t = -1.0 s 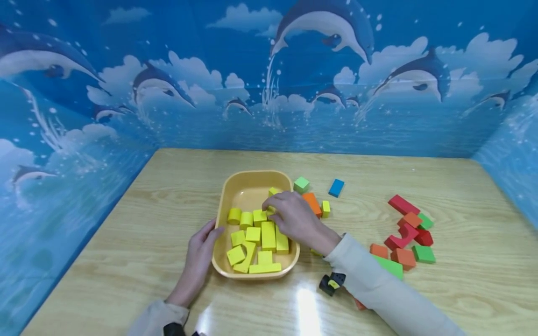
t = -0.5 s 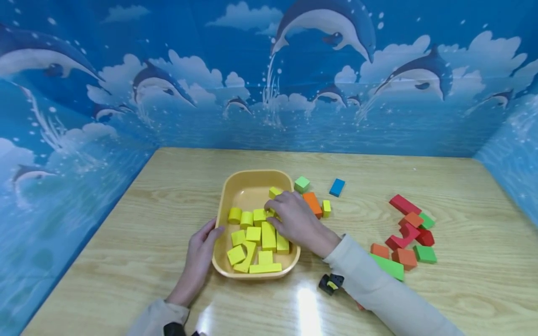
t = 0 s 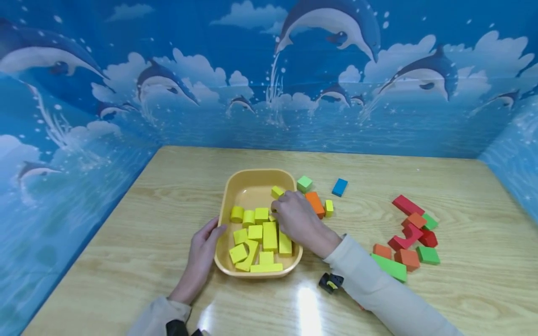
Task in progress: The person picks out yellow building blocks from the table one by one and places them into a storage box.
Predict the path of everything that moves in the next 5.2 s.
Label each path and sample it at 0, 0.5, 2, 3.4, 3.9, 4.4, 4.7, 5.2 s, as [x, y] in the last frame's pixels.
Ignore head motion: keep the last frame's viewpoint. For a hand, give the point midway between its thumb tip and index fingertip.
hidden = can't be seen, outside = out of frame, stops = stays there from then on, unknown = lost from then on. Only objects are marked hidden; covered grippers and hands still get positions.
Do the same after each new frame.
right hand: [272, 213] [278, 214] [316, 239] [287, 220] [286, 224] [287, 225] [287, 225] [284, 221]

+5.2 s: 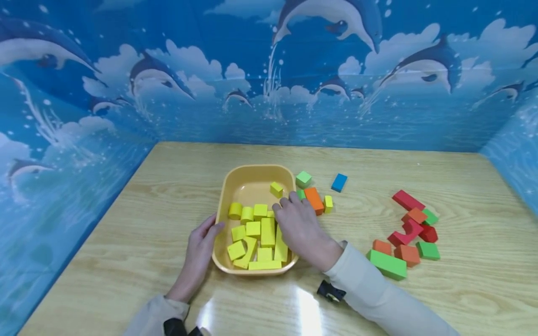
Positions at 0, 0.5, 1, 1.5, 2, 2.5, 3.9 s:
small yellow rectangular block: [328, 203] [328, 203] [328, 203] [328, 203] [328, 203] hidden [312, 184]
right hand: [282, 218] [283, 215] [283, 217] [278, 215] [281, 210] [310, 194] [306, 185]

